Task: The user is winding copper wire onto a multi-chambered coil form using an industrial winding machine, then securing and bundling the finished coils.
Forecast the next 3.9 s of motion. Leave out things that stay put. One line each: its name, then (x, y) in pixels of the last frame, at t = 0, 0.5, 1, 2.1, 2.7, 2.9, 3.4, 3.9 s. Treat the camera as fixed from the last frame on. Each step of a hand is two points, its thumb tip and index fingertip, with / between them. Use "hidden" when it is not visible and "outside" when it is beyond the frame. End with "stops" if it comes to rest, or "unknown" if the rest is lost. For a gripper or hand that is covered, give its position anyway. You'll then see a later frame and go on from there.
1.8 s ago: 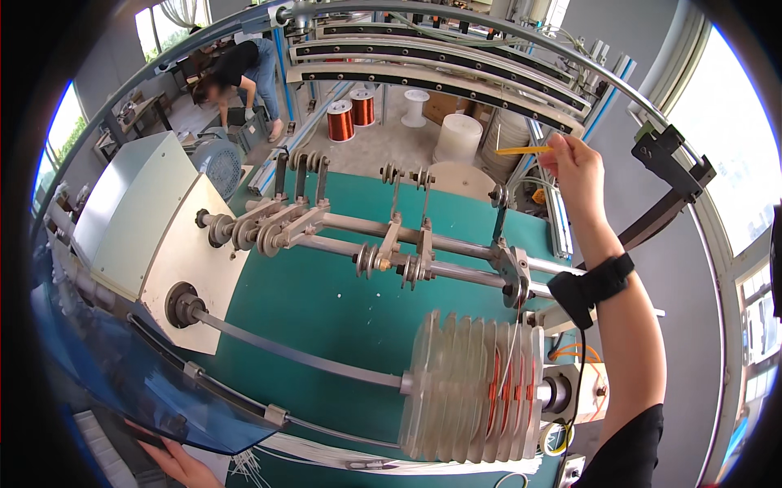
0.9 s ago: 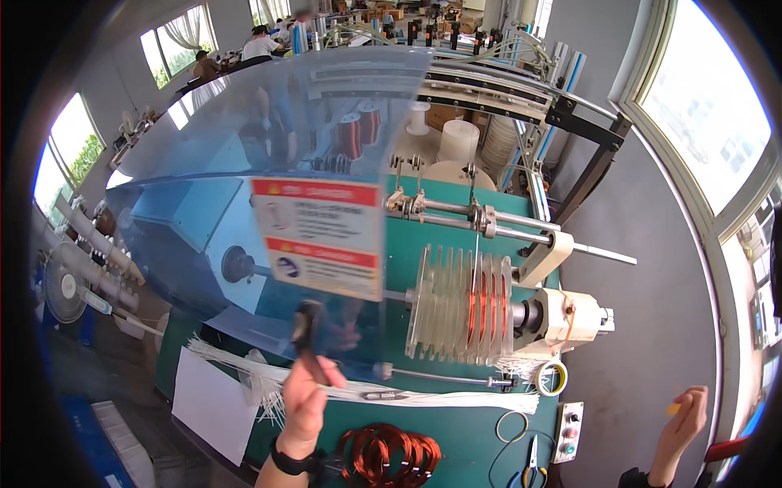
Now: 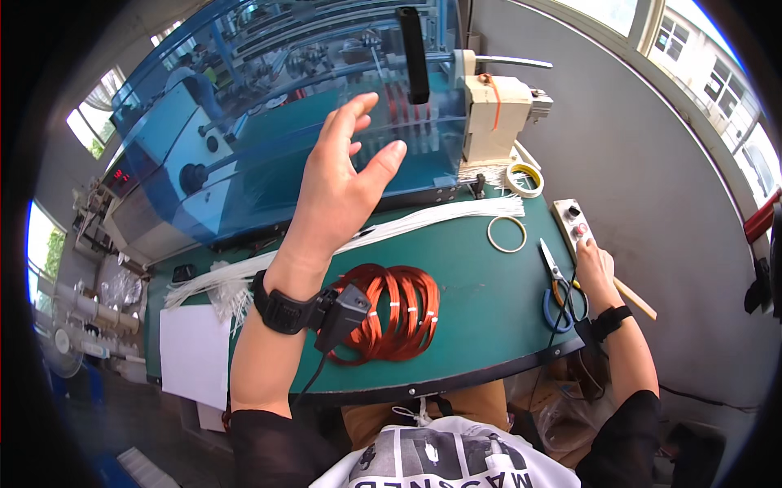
yellow flat stick: (633, 296) hidden hidden (544, 295) stops
left hand: (400, 151)/(371, 102) (332, 403)/(326, 378) (395, 390)/(401, 372) (574, 343)/(577, 327) (572, 356)/(562, 344) (580, 347)/(562, 333) (577, 321)/(556, 314) (565, 322)/(543, 313)
right hand: (581, 257)/(580, 248) (533, 354)/(527, 333) (564, 354)/(573, 340) (574, 337)/(570, 335) (546, 333)/(547, 337) (538, 332)/(538, 335) (524, 316)/(525, 319) (520, 316)/(522, 319)

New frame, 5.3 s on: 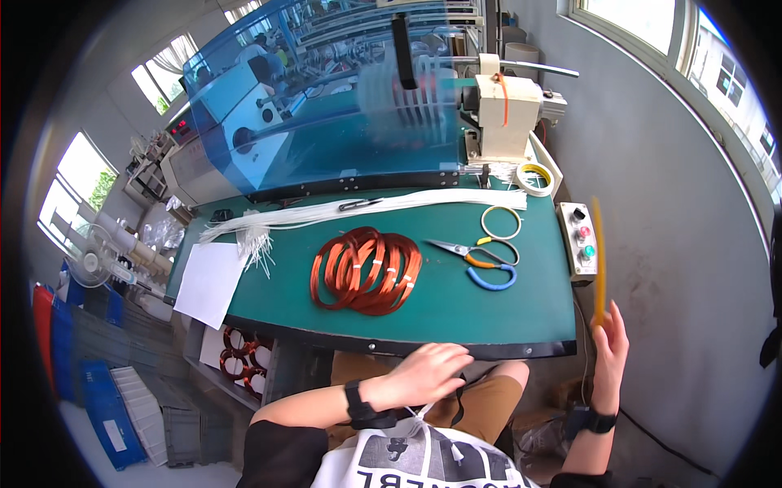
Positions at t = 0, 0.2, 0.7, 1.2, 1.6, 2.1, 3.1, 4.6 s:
yellow flat stick: (600, 260) (501, 218) stops
left hand: (459, 382)/(467, 358) (366, 369)/(368, 353) (186, 361)/(178, 356) (198, 359)/(188, 349) (252, 367)/(238, 346) (248, 346)/(254, 355) (156, 330)/(179, 366) (346, 313)/(340, 282)
right hand: (603, 326)/(612, 306) (567, 332)/(572, 314) (487, 321)/(488, 316) (485, 316)/(486, 313) (485, 294)/(490, 280) (486, 300)/(489, 273) (456, 327)/(448, 312) (487, 297)/(491, 274)

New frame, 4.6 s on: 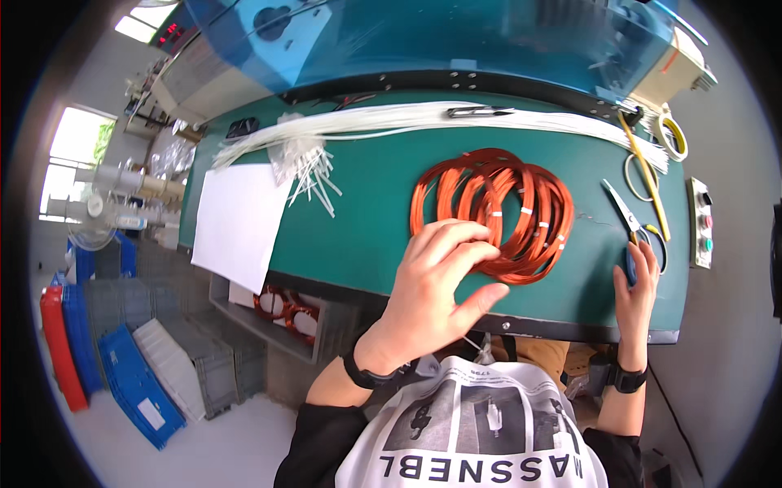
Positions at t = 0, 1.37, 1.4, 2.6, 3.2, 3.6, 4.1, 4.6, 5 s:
bundle of copper wire coils: (494, 213) (478, 232) (475, 232) (428, 253) (442, 252) (455, 243) (459, 231) (401, 217) (395, 209)
left hand: (503, 303)/(490, 250) (446, 280)/(454, 263) (434, 277)/(445, 260) (421, 345)/(442, 314) (412, 228)/(427, 221) (412, 219)/(418, 202) (416, 220)/(382, 184) (403, 279)/(404, 252) (380, 250)/(388, 231)
right hand: (626, 271)/(637, 247) (493, 214)/(471, 204) (489, 213)/(466, 204) (392, 204)/(370, 211) (452, 227)/(429, 226) (432, 232)/(452, 198) (456, 201)/(463, 181) (393, 139)/(355, 179) (390, 140)/(359, 172)

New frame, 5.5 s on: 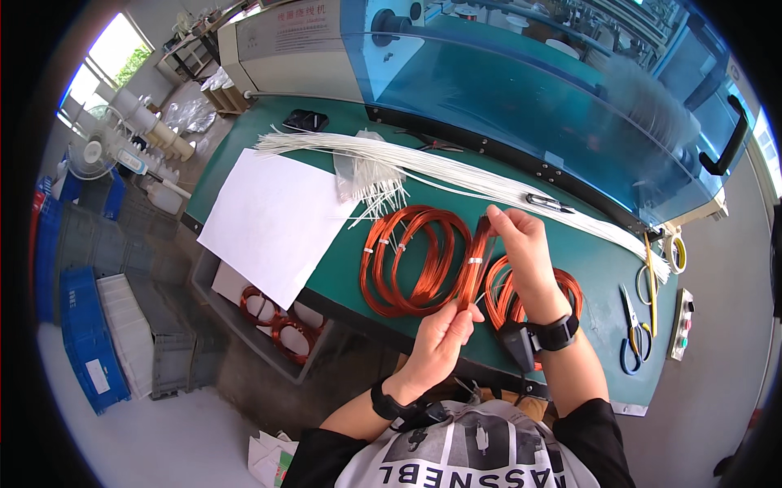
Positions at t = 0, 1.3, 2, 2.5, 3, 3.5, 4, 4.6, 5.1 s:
bundle of copper wire coils: (462, 268) (491, 292) (519, 311) (514, 310) (540, 335) (548, 344) (524, 321) (527, 309) (525, 299)
left hand: (468, 314)/(479, 316) (534, 364)/(541, 335) (498, 329)/(508, 336) (526, 360)/(524, 362) (524, 424)/(538, 404) (543, 329)/(551, 320) (537, 309)/(534, 299) (542, 352)/(546, 304) (517, 367)/(531, 342)
right hand: (480, 219)/(477, 224) (579, 349)/(580, 330) (593, 343)/(578, 332) (581, 337)/(565, 321) (568, 311)/(551, 308) (596, 373)/(571, 382) (542, 326)/(553, 303) (567, 301)/(574, 295) (588, 275)/(550, 270)

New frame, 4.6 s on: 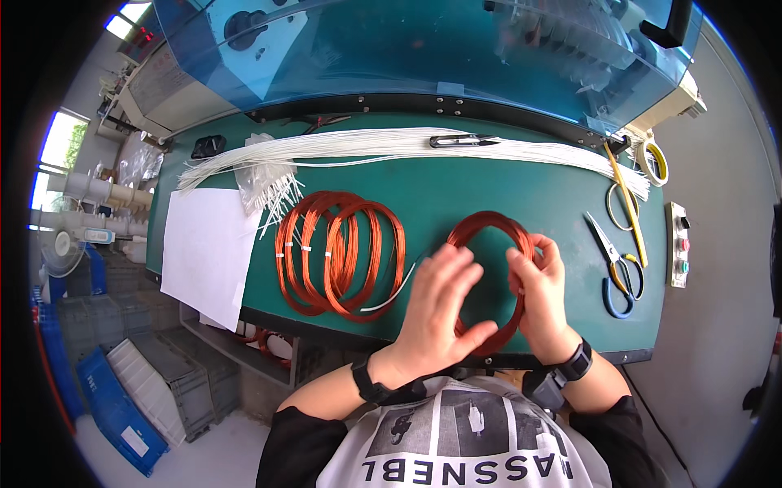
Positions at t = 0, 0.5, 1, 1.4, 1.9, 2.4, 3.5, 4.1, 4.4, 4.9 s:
bundle of copper wire coils: (464, 271) (444, 264) (407, 259) (387, 259) (375, 262) (390, 264) (382, 256) (383, 255) (378, 256) (379, 250)
left hand: (489, 321)/(475, 265) (461, 343)/(473, 311) (436, 308)/(445, 293) (455, 311)/(457, 304) (458, 318)/(473, 330) (481, 340)/(479, 344) (370, 178)/(380, 165) (371, 213)/(368, 211) (396, 251)/(382, 263) (322, 264)/(312, 258)
right hand: (511, 251)/(523, 240) (512, 222)/(462, 225) (495, 230)/(450, 233) (475, 239)/(453, 228) (473, 220)/(453, 219) (492, 228)/(488, 218) (447, 196)/(437, 186) (428, 214)/(425, 204) (435, 207)/(434, 203) (428, 237)/(423, 231)

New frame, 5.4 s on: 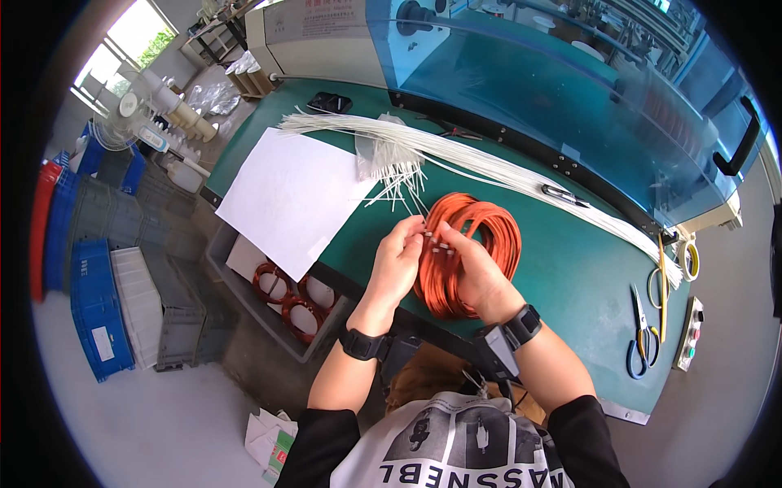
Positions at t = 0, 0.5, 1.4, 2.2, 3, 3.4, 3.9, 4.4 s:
blue transparent safety cover: (574, 85) (574, 85) (574, 85) (574, 85) (574, 85) (542, 17) outside outside
bundle of copper wire coils: (467, 254) (499, 292) (244, 258) hidden (233, 260) (233, 260) hidden hidden
left hand: (418, 236)/(422, 217) (484, 355)/(499, 333) (232, 258)/(229, 257) (227, 232)/(228, 229) outside (664, 123)/(664, 57) outside (295, 35)/(282, 31)
right hand: (447, 225)/(433, 230) (518, 283)/(487, 261) (399, 318)/(372, 293) (375, 318)/(344, 294) (691, 217)/(712, 209) (634, 153)/(672, 154) (624, 313)/(631, 296) (636, 356)/(648, 346)

